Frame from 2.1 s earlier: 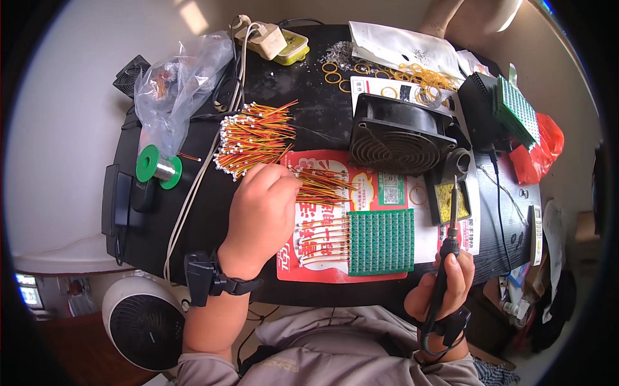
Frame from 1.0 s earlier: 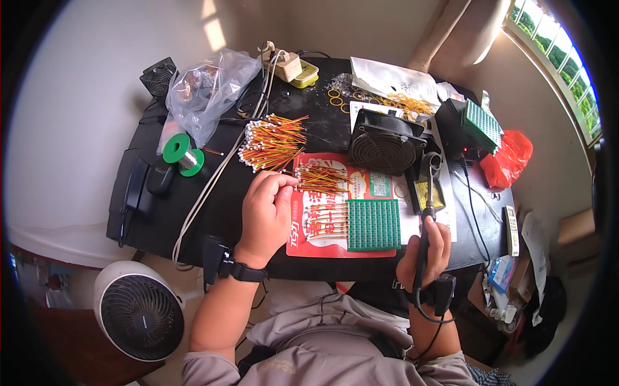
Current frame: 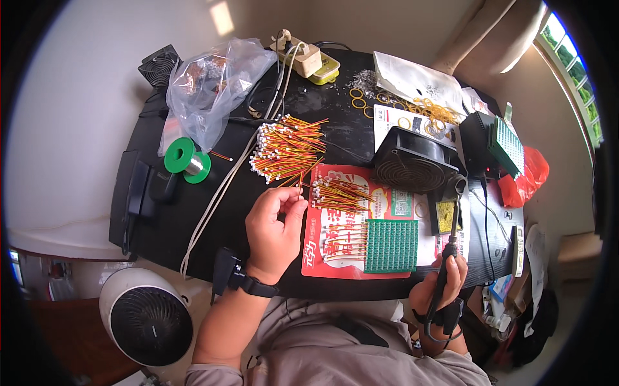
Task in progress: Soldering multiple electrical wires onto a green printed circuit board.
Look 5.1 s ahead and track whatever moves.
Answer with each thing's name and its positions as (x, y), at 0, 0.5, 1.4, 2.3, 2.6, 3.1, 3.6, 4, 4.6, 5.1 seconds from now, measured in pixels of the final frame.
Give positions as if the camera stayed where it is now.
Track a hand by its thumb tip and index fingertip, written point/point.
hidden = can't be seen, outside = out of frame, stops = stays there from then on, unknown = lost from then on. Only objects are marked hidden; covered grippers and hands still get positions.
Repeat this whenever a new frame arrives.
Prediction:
black soldering iron: (449, 253) (445, 252) (530, 238) (527, 240) (512, 231) (517, 232) (502, 227) (445, 282) (419, 290) (418, 296)
red and yellow connector wire: (301, 185) (293, 190) (265, 205) (257, 204) (256, 202) (265, 206) (276, 212) (347, 277) (361, 275) (361, 274)
left hand: (303, 202)/(299, 194) (302, 198)/(301, 193) (272, 207)/(269, 198) (268, 204)/(265, 193) (268, 207)/(265, 197) (270, 208)/(268, 199) (282, 217)/(280, 208) (336, 270)/(346, 265) (343, 276)/(359, 266) (344, 276)/(356, 271)
right hand: (436, 272)/(454, 255) (432, 271)/(449, 253) (532, 292)/(540, 226) (511, 287)/(530, 209) (498, 284)/(525, 200) (489, 273)/(518, 217) (477, 258)/(508, 223) (448, 310)/(458, 277) (399, 301)/(423, 279) (408, 304)/(423, 288)

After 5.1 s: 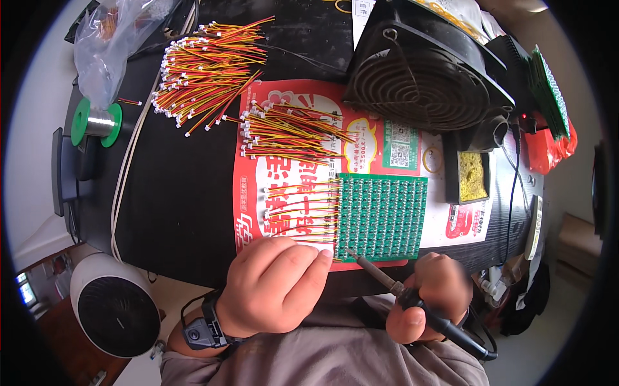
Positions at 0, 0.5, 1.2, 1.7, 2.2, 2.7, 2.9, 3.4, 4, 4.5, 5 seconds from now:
right hand: (400, 315)/(426, 289) (388, 310)/(417, 287) (383, 305)/(415, 284) (386, 310)/(418, 286) (390, 309)/(420, 285) (386, 304)/(416, 281) (386, 305)/(416, 282) (385, 303)/(415, 280) (395, 309)/(426, 281) (390, 302)/(420, 278) (387, 301)/(418, 278)

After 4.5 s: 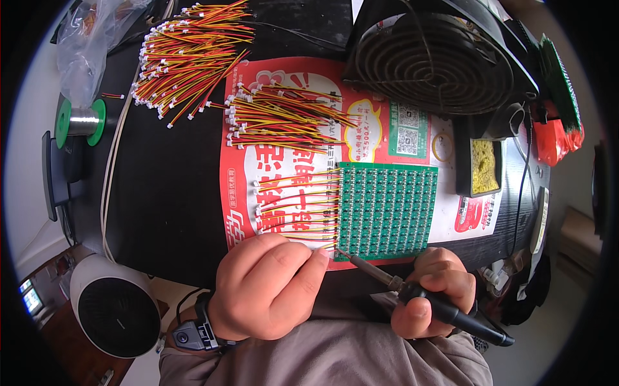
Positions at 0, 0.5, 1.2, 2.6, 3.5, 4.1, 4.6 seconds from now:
black soldering iron: (419, 297) (418, 297) (428, 298) (445, 297) (439, 295) (435, 291) (430, 293)
red and yellow connector wire: (328, 248) (328, 247) (329, 246) (309, 247) hidden hidden hidden
red and yellow connector wire: hidden hidden hidden hidden (262, 294) (327, 277) hidden
left hand: (300, 259)/(323, 253) (301, 259)/(325, 251) (313, 258)/(324, 252) (196, 168)/(207, 150) (329, 284)/(318, 274) (325, 262)/(330, 255) (318, 261)/(335, 255)
right hand: (396, 304)/(429, 278) (393, 302)/(427, 278) (411, 315)/(443, 280) (447, 323)/(461, 285) (434, 310)/(448, 277) (420, 293)/(441, 272) (414, 295)/(437, 274)

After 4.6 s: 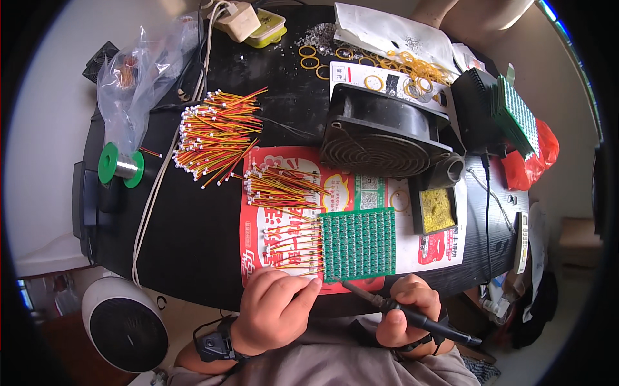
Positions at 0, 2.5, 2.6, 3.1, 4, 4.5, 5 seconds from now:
right hand: (385, 312)/(404, 296) (371, 318)/(396, 296) stops

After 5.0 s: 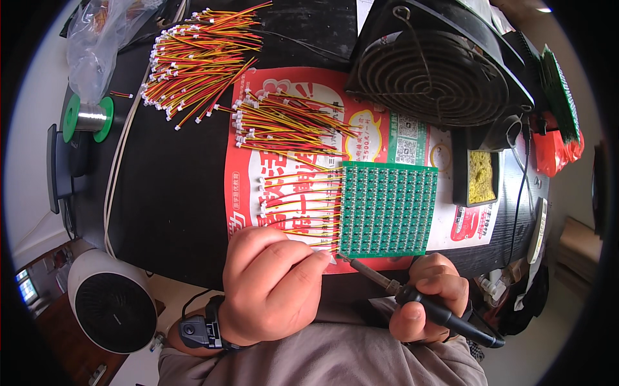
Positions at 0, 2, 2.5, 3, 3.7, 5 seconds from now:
black soldering iron: (414, 298) (424, 291) (428, 290) (425, 270) hidden (411, 280)
red and yellow connector wire: (332, 252) (320, 257) (296, 259) stops
left hand: (307, 258)/(320, 254) (299, 267)/(315, 261) unknown
right hand: (389, 306)/(424, 282) (390, 319)/(439, 288) (417, 320)/(443, 279) (416, 299)/(438, 262) (416, 272)/(437, 254) (389, 286)/(403, 254)

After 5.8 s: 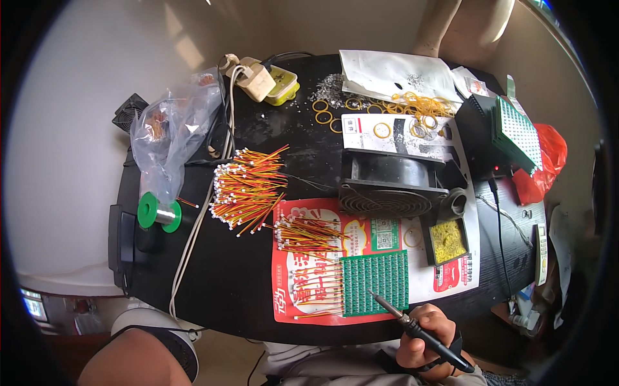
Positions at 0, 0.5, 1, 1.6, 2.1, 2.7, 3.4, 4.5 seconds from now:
black soldering iron: (414, 329) (409, 328) (405, 331) (415, 329) (418, 325) (421, 325) (446, 323) (450, 309)
green circuit board: (374, 284) (374, 284) (374, 284) (374, 284) (374, 284) (374, 284) (374, 284) (388, 293)
red and yellow connector wire: hidden hidden hidden hidden hidden hidden (329, 278) (384, 316)
left hand: (251, 299)/(242, 294) (250, 306)/(244, 302) (242, 309)/(239, 306) (229, 325)/(228, 322) (287, 258)/(286, 253) (287, 252)/(281, 248) (313, 286)/(311, 266) (362, 309)/(370, 301)
right hand: (408, 346)/(426, 319) (398, 345)/(419, 321) (386, 342)/(408, 318) (403, 343)/(422, 319) (418, 344)/(432, 311) (423, 346)/(434, 314) (446, 341)/(461, 311) (442, 333)/(460, 295)

